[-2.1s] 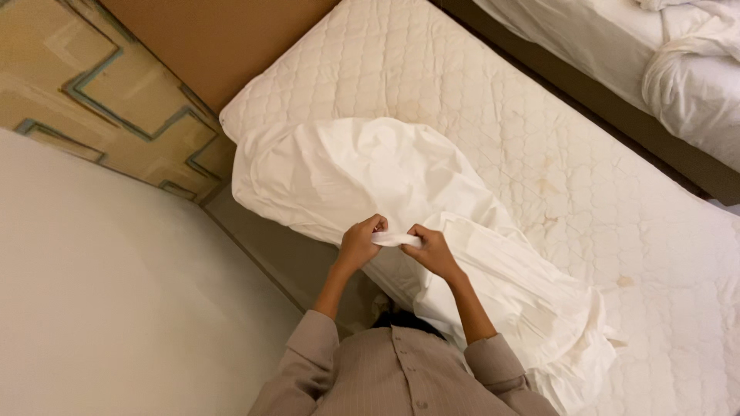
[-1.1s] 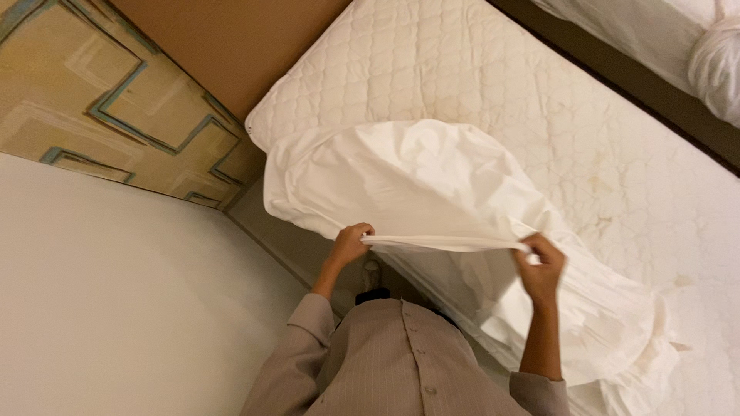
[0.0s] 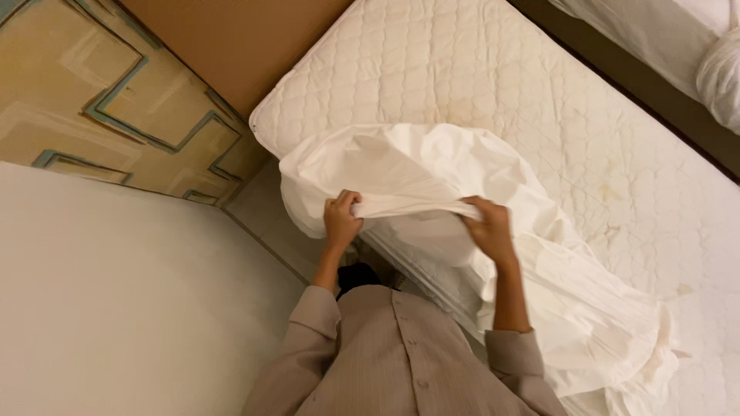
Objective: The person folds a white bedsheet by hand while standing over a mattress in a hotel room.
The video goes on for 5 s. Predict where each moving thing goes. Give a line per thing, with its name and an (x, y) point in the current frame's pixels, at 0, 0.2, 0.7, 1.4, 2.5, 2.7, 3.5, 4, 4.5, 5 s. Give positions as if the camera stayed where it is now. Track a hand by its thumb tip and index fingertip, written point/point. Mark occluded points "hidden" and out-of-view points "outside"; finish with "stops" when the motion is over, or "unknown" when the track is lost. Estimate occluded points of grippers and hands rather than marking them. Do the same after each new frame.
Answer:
white bedsheet: (503, 208) (493, 208) (465, 192) (453, 200) (452, 204) (460, 211) (468, 215) (471, 219) (467, 216) (454, 207)
left hand: (358, 213)/(360, 204) (332, 190)/(334, 179) (268, 142)/(276, 132) (301, 159)/(306, 147) (316, 185)/(321, 181) (294, 189)/(317, 157) (319, 161)/(322, 162) (316, 158)/(329, 170) (308, 161)/(308, 174) (312, 178)/(313, 188)
right hand: (457, 214)/(458, 204) (495, 204)/(500, 200) (541, 213)/(560, 213) (373, 169)/(377, 154) (311, 187)/(326, 173) (348, 186)/(347, 187) (315, 213)/(312, 192) (303, 209)/(306, 196) (335, 207)/(329, 199) (311, 193)/(312, 193)

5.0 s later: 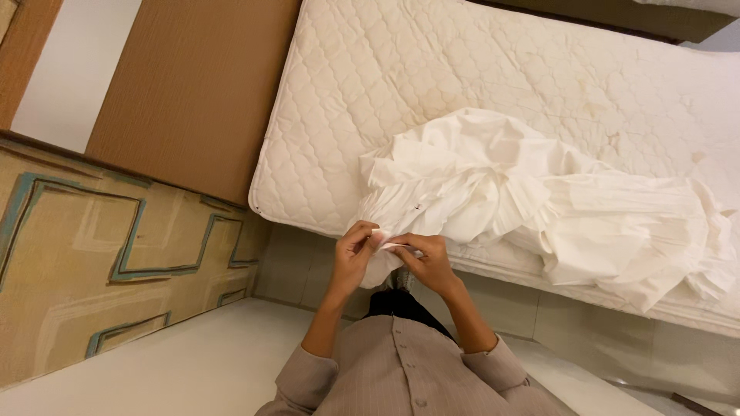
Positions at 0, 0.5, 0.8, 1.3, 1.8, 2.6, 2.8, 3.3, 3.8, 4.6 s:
white bedsheet: (532, 194) (536, 195) (519, 187) (458, 185) (444, 188) (459, 187) (461, 188) (464, 189) (473, 190) (467, 188)
left hand: (382, 232)/(385, 240) (393, 250)/(392, 249) (343, 245)/(346, 250) (230, 230)/(241, 236) (211, 218)/(220, 226) (306, 197)/(309, 209) (313, 203)/(320, 215) (334, 221)/(332, 215) (354, 233)/(351, 233) (312, 193)/(309, 194)
right hand: (388, 247)/(388, 245) (392, 249)/(397, 251) (381, 244)/(380, 241) (323, 228)/(321, 225) (339, 206)/(340, 208) (321, 213)/(320, 195) (311, 214)/(314, 202) (346, 193)/(348, 192) (373, 175)/(376, 176) (414, 153)/(419, 157)

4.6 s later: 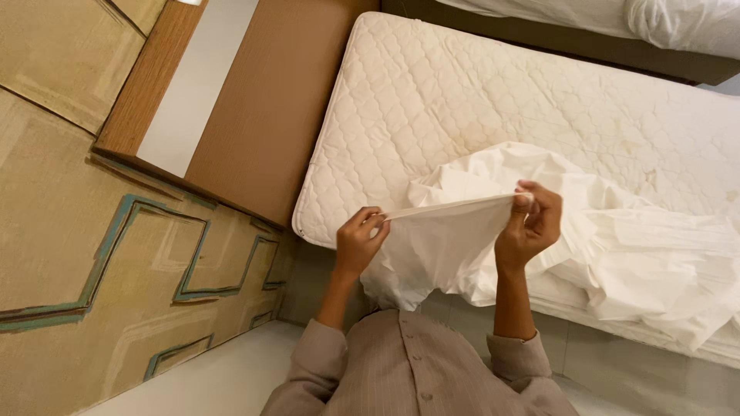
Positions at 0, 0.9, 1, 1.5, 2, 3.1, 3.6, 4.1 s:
white bedsheet: (567, 225) (554, 221) (547, 222) (570, 223) (562, 228) (552, 227) (559, 222) (557, 221)
left hand: (387, 221)/(384, 222) (373, 235)/(370, 216) (397, 245)/(389, 212) (464, 224)/(462, 219) (455, 249)/(446, 252) (334, 201)/(337, 190) (390, 206)/(387, 181) (384, 199)/(382, 194)
right hand: (523, 191)/(522, 194) (588, 198)/(583, 208) (565, 197)/(565, 201) (520, 217)/(521, 218) (511, 205)/(507, 202) (643, 261)/(670, 239) (399, 223)/(403, 223) (374, 260)/(369, 250)

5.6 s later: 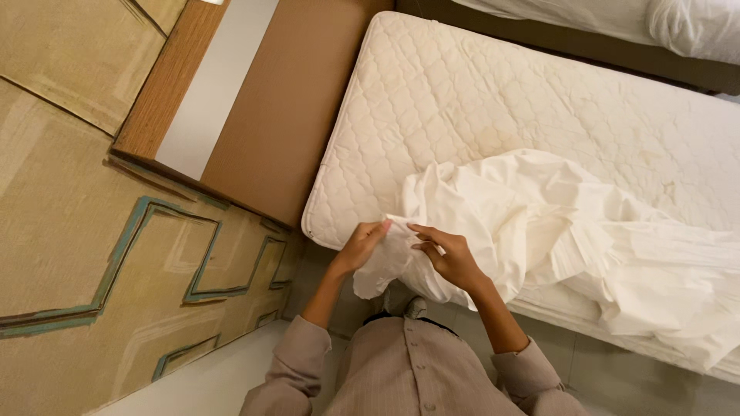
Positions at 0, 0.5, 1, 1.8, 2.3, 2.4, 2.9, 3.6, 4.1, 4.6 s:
white bedsheet: (567, 237) (569, 235) (574, 234) (579, 243) (577, 249) (576, 247) (559, 245) (564, 240) stops
left hand: (389, 222)/(385, 242) (406, 234)/(410, 231) (404, 229)/(407, 229) (407, 229)/(400, 239) (410, 243)/(412, 246) (405, 247)/(407, 250) (393, 243)/(398, 245) (351, 244)/(351, 231) (329, 253)/(322, 253) (382, 258)/(390, 248)
right hand: (416, 247)/(407, 226) (420, 244)/(410, 238) (417, 238)/(416, 221) (417, 248)/(414, 249) (416, 252)/(420, 246) (414, 249)/(416, 245) (395, 247)/(395, 237) (496, 220)/(498, 223) (560, 204)/(561, 208) (515, 218)/(515, 223)

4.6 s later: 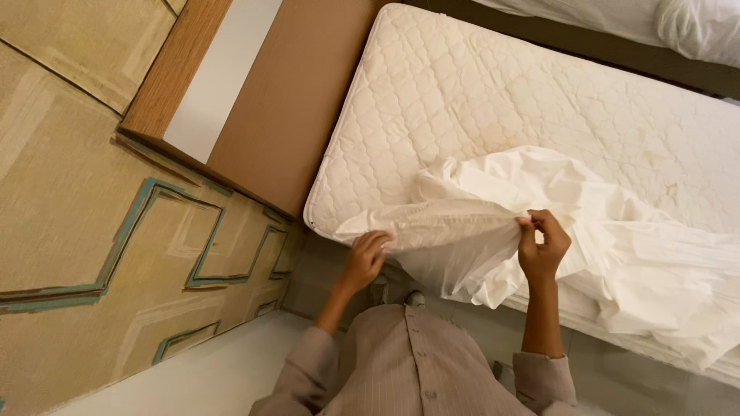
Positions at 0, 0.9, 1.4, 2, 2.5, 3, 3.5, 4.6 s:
white bedsheet: (572, 233) (570, 228) (567, 225) (557, 225) (559, 226) stops
left hand: (385, 250)/(393, 240) (390, 259)/(395, 243) (351, 247)/(355, 242) (344, 240)/(345, 237) (373, 270)/(370, 243) (427, 303)/(417, 273) (374, 261)/(374, 261) (365, 276)/(371, 274)
right hand: (522, 212)/(521, 217) (524, 235)/(525, 240) (554, 224)/(555, 228) (579, 226)/(576, 232) (578, 232)/(576, 236) (573, 232)/(570, 237) (575, 224)/(574, 227) (563, 222)/(562, 225)

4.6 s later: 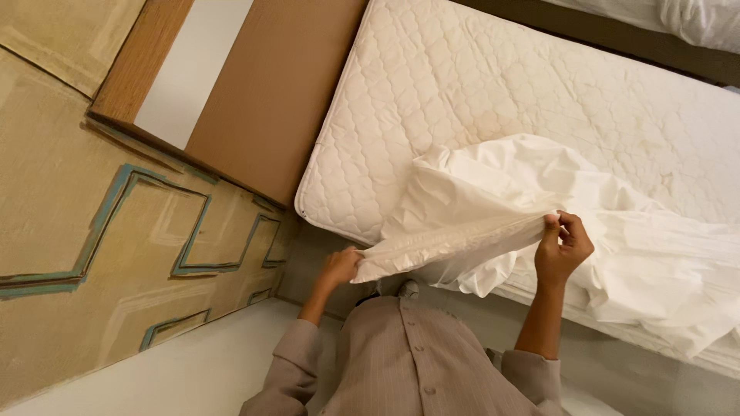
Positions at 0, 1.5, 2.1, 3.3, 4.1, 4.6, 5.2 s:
white bedsheet: (555, 214) (559, 215) (551, 222) (506, 209) (502, 211) (490, 208) (490, 204)
left hand: (356, 265)/(362, 263) (320, 238)/(306, 226) (337, 269)/(336, 222) (251, 234)/(256, 231) (223, 245)/(228, 246) (211, 270)/(217, 270) (170, 241)/(177, 243)
right hand: (554, 212)/(554, 215) (564, 212)/(563, 217) (372, 232)/(374, 227) (331, 256)/(331, 252) (360, 233)/(368, 217) (322, 218)/(323, 214) (328, 241)/(326, 242)

